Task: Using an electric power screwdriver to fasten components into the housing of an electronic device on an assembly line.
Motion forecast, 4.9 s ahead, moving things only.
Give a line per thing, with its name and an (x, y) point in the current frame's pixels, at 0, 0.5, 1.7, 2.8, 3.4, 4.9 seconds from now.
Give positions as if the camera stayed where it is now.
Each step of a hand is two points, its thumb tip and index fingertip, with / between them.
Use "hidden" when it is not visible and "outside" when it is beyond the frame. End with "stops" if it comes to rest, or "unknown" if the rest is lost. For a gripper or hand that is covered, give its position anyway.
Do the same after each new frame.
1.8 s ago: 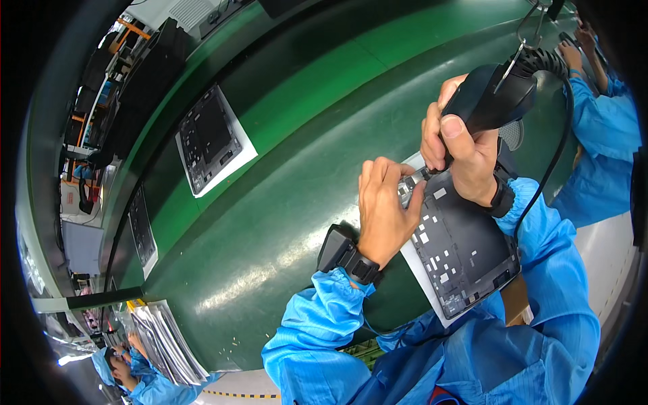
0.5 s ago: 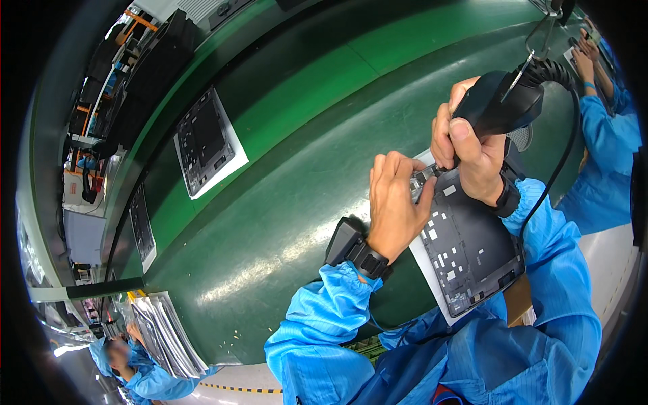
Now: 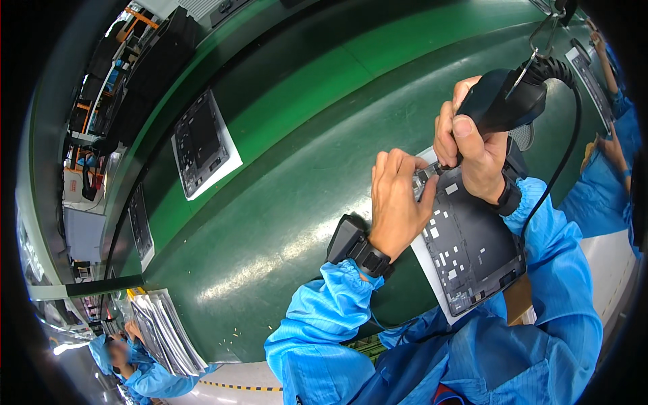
black electric screwdriver: (497, 105) (495, 108) (573, 95) (570, 95) (578, 99) (557, 124)
dark tablet housing on white sheet: (467, 238) (466, 239) (470, 224) (470, 224) (471, 225) (478, 239)
right hand: (452, 116)/(451, 98) (451, 118)/(448, 100) (560, 79)/(554, 82) (557, 79)/(551, 83) (568, 82)/(561, 85) (562, 142)/(522, 104)

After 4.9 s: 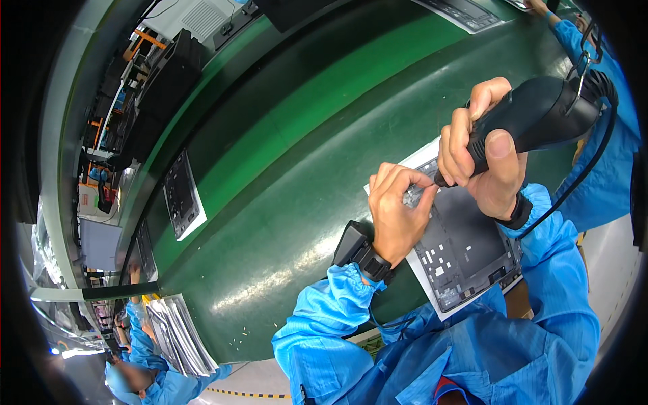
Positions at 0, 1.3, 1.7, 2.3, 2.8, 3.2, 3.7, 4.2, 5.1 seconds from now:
black electric screwdriver: (521, 119) (457, 111) (457, 111) (455, 115) (452, 116) (455, 97) (467, 63) stops
dark tablet housing on white sheet: (461, 237) (444, 239) (443, 240) (439, 241) (438, 242) (445, 240) (463, 237) (460, 232) (330, 154)
left hand: (431, 185)/(425, 182) (415, 185)/(401, 178) (416, 186)/(402, 178) (414, 186)/(403, 179) (415, 187)/(403, 178) (415, 183)/(403, 176) (412, 189)/(401, 190) (391, 176)/(387, 171) (279, 98)/(259, 96)
right hand: (502, 137)/(474, 107) (396, 134)/(400, 147) (397, 135)/(400, 124) (388, 141)/(401, 159) (388, 145)/(395, 135) (406, 117)/(402, 105) (496, 199)/(500, 181) (479, 206)/(488, 185) (376, 155)/(380, 137)

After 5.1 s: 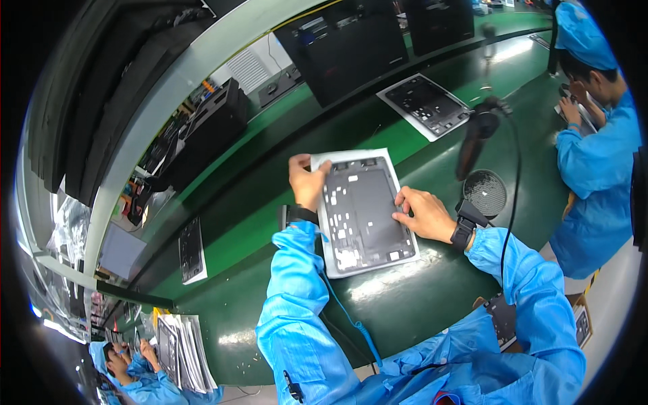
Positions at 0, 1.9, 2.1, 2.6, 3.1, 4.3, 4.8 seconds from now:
black electric screwdriver: (478, 137) (496, 155) (515, 150) (529, 143) (535, 163) (531, 161) (470, 181)
dark tablet housing on white sheet: (364, 214) (312, 181) stops
dark tablet housing on white sheet: (425, 105) (405, 164) (429, 240) (461, 271) (464, 257) (457, 261) (450, 278)
left hand: (328, 163)/(311, 158) (358, 177)/(360, 175) (386, 264)/(387, 258) (434, 247)/(431, 225) (427, 244)/(426, 232) (427, 243)/(425, 232) (433, 240)/(424, 231)
right hand: (399, 217)/(403, 204) (495, 195)/(472, 134) (505, 163)/(499, 135) (515, 137)/(509, 135) (517, 153)/(511, 154) (514, 152)/(505, 147) (432, 192)/(430, 180)

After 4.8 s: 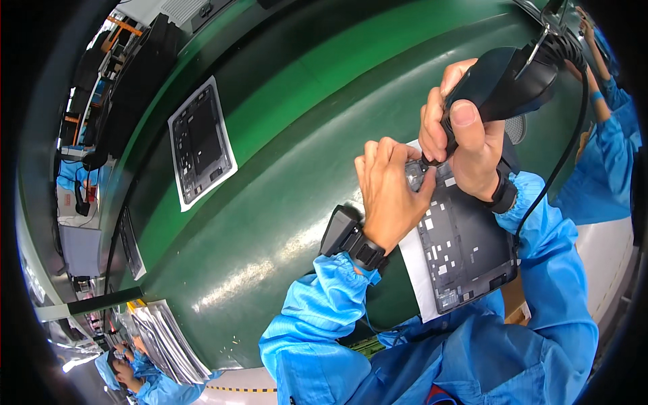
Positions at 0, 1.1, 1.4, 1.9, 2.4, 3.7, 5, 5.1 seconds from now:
black electric screwdriver: (491, 93) (488, 92) (488, 91) (488, 92) (490, 84) (557, 82) (519, 85) (519, 85)
right hand: (460, 105)/(439, 84) (444, 108)/(432, 90) (445, 109)/(434, 90) (441, 108)/(431, 104) (458, 97)/(444, 74) (546, 67)/(527, 74) (493, 93)/(474, 77) (493, 92)/(474, 76)

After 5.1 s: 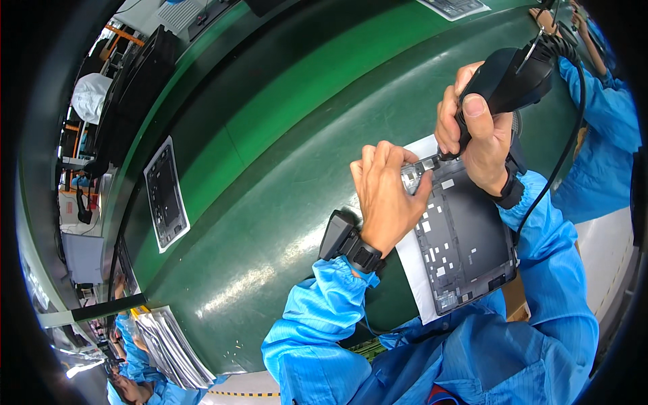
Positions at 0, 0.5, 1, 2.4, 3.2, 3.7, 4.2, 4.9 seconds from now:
black electric screwdriver: (498, 89) (500, 96) (497, 98) (481, 21) (481, 21) (481, 21) (481, 21) (525, 55)
dark tablet housing on white sheet: (460, 232) (459, 234) (458, 235) (475, 241) (368, 175) (256, 110) (248, 111) (248, 111)
dark tablet housing on white sheet: (454, 7) (454, 7) (454, 7) (454, 7) (454, 7) (454, 7) outside (420, 23)
right hand: (469, 94)/(454, 83) (460, 107)/(452, 93) (458, 109)/(450, 97) (502, 272)/(488, 272) (474, 253)/(459, 257) (484, 22)/(480, 26) (429, 21)/(433, 16) (557, 132)/(477, 15)

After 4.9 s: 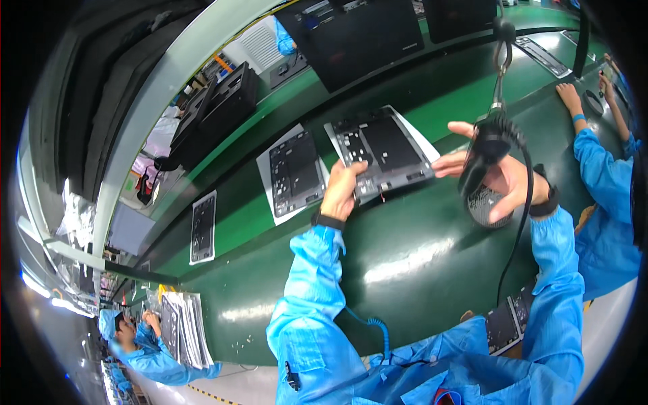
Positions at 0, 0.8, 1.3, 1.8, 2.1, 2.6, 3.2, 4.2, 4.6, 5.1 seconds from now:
black electric screwdriver: (485, 154) (534, 142) (530, 167) (522, 174) (521, 172) (520, 172) (513, 171) (441, 185) stops
dark tablet housing on white sheet: (381, 150) (423, 289) (437, 263) (439, 258) (438, 259) (433, 264) (426, 270) (419, 277) stops
left hand: (364, 163)/(365, 156) (392, 266)/(380, 260) (409, 238)/(406, 229) stops
right hand: (493, 224)/(453, 118) (520, 140)/(517, 129) (512, 157)/(505, 162) (506, 167)/(498, 178) (503, 169)/(497, 170) (501, 166)/(492, 177) (494, 167)/(481, 156) (410, 192)/(411, 181) (407, 196)/(409, 185) (406, 197)/(410, 187)

